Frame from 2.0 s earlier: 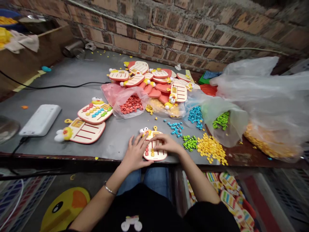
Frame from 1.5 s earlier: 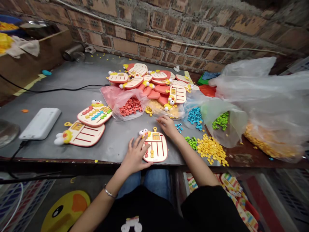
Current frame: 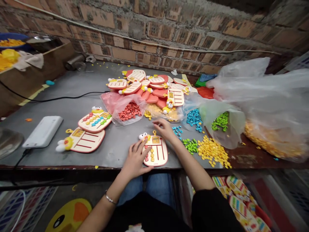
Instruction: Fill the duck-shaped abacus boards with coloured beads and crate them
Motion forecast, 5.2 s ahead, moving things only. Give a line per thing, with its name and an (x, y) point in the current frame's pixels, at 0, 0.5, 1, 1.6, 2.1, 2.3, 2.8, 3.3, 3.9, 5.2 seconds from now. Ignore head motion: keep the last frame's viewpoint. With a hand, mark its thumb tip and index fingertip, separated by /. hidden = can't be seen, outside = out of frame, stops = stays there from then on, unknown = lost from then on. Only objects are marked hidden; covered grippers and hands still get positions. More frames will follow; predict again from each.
yellow bead: hidden (157, 125) (160, 137) (152, 149) (153, 150) hidden hidden hidden hidden hidden
blue bead: hidden hidden hidden hidden (172, 134) (168, 140) (162, 143) (160, 163) stops
blue bead: hidden hidden hidden hidden hidden hidden hidden (167, 139) (165, 141) (159, 158)
right hand: (153, 126)/(151, 124) (159, 124)/(156, 122) (161, 139)/(157, 139) (154, 150)/(150, 147) (172, 137)/(169, 136) (169, 139)/(166, 139) (163, 145)/(161, 145) (162, 156)/(160, 157) (165, 142)/(164, 141) (173, 134)/(170, 132)

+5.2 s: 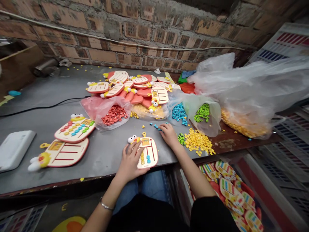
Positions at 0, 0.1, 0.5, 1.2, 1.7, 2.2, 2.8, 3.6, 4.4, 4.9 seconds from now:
blue bead: (160, 130) (159, 128) (151, 140) (146, 148) (147, 154) stops
blue bead: hidden hidden hidden hidden (150, 124) (150, 139) (146, 150) stops
green bead: hidden hidden hidden hidden hidden hidden hidden (152, 137) (152, 149) (152, 148)
right hand: (160, 131)/(157, 130) (160, 129)/(157, 130) (152, 141)/(150, 142) (148, 149)/(146, 151) (150, 125)/(149, 125) (150, 141)/(149, 143) (148, 151)/(147, 153) (154, 137)/(152, 139) (154, 138)/(151, 137) (152, 143)/(148, 141)

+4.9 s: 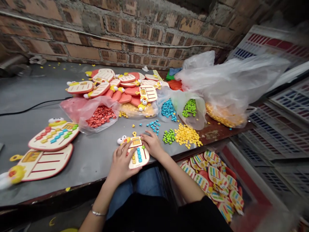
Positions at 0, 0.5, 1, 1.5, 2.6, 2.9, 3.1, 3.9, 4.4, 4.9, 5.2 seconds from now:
green bead: (143, 147) (146, 158) stops
green bead: (142, 141) (145, 153) stops
green bead: hidden (166, 130) (142, 138) (144, 151) stops
green bead: hidden hidden hidden (163, 133) (143, 148) stops
right hand: (143, 142)/(139, 140) (167, 130)/(165, 130) (141, 137)/(141, 139) (160, 134)/(160, 135) (178, 131)/(175, 131) (176, 129)/(175, 130) (168, 134)/(166, 135) (155, 145)/(153, 147) (141, 138)/(140, 141) (142, 140)/(139, 137) (140, 141)/(138, 138)

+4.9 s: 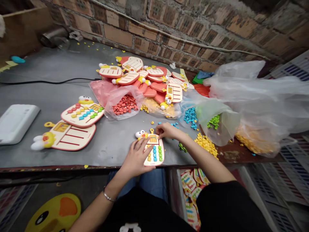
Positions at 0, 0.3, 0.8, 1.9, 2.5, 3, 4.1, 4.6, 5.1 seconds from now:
cream and red duck abacus board: (174, 93) (174, 93) (174, 93) (174, 93) (174, 93) (161, 125) (152, 143) stops
red bead: hidden hidden hidden hidden hidden hidden (132, 103) (153, 122) (155, 129)
left hand: (153, 166)/(153, 147) (153, 166)/(154, 146) (150, 164)/(153, 145) (149, 162)/(152, 146) (146, 158)/(151, 146) (145, 155)/(147, 141) (150, 158)/(146, 140) (150, 156)/(145, 136) (150, 156)/(146, 136)
right hand: (159, 139)/(157, 136) (157, 139)/(155, 136) (157, 133)/(159, 137) (235, 180)/(233, 174) (177, 85)/(181, 79) (174, 125)/(175, 121) (132, 106)/(129, 108) (155, 122)/(154, 121) (157, 129)/(155, 130)

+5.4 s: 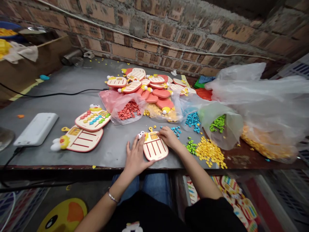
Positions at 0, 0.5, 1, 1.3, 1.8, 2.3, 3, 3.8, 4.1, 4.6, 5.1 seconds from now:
red bead: (158, 133) (146, 143) (149, 155) stops
red bead: hidden hidden hidden hidden hidden hidden hidden (156, 141) (146, 144) (147, 154) (147, 154)
red bead: hidden hidden hidden hidden hidden hidden hidden hidden hidden (134, 117) (154, 126)
left hand: (153, 158)/(145, 136) (153, 159)/(146, 137) (154, 159)/(147, 137) (153, 160)/(147, 137) (152, 161)/(147, 137) (152, 161)/(147, 137) (152, 161)/(147, 137) (151, 162)/(146, 136) (151, 162)/(146, 137) (151, 163)/(147, 151) (151, 162)/(148, 153)
right hand: (158, 134)/(159, 138) (145, 146)/(143, 148) (149, 157)/(150, 156) (165, 129)/(162, 128) (161, 136)/(159, 137) (166, 132)/(164, 129) (160, 136)/(159, 138) (157, 141)/(156, 145) (144, 145)/(144, 149) (133, 119)/(131, 117) (155, 125)/(153, 125)

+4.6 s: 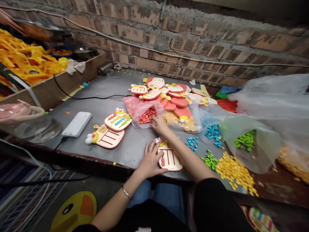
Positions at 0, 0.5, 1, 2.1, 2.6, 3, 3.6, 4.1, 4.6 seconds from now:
red bead: (152, 122) (172, 133) (176, 143) (163, 157) stops
red bead: hidden hidden hidden hidden (154, 119) (179, 140) (176, 150) (163, 151) (163, 153)
left hand: (167, 171)/(163, 157) (166, 169)/(163, 159) (166, 169)/(163, 159) (166, 172)/(163, 157) (167, 171)/(164, 157) (167, 170)/(165, 156) (168, 171)/(166, 153) (166, 171)/(164, 144) (166, 171)/(166, 154)
right hand: (151, 124)/(150, 122) (173, 132)/(171, 131) (176, 143)/(173, 145) (150, 121)/(147, 120) (154, 122)/(151, 122) (179, 140)/(176, 139) (178, 152)/(176, 152) (164, 150)/(163, 147) (171, 134)/(168, 135)

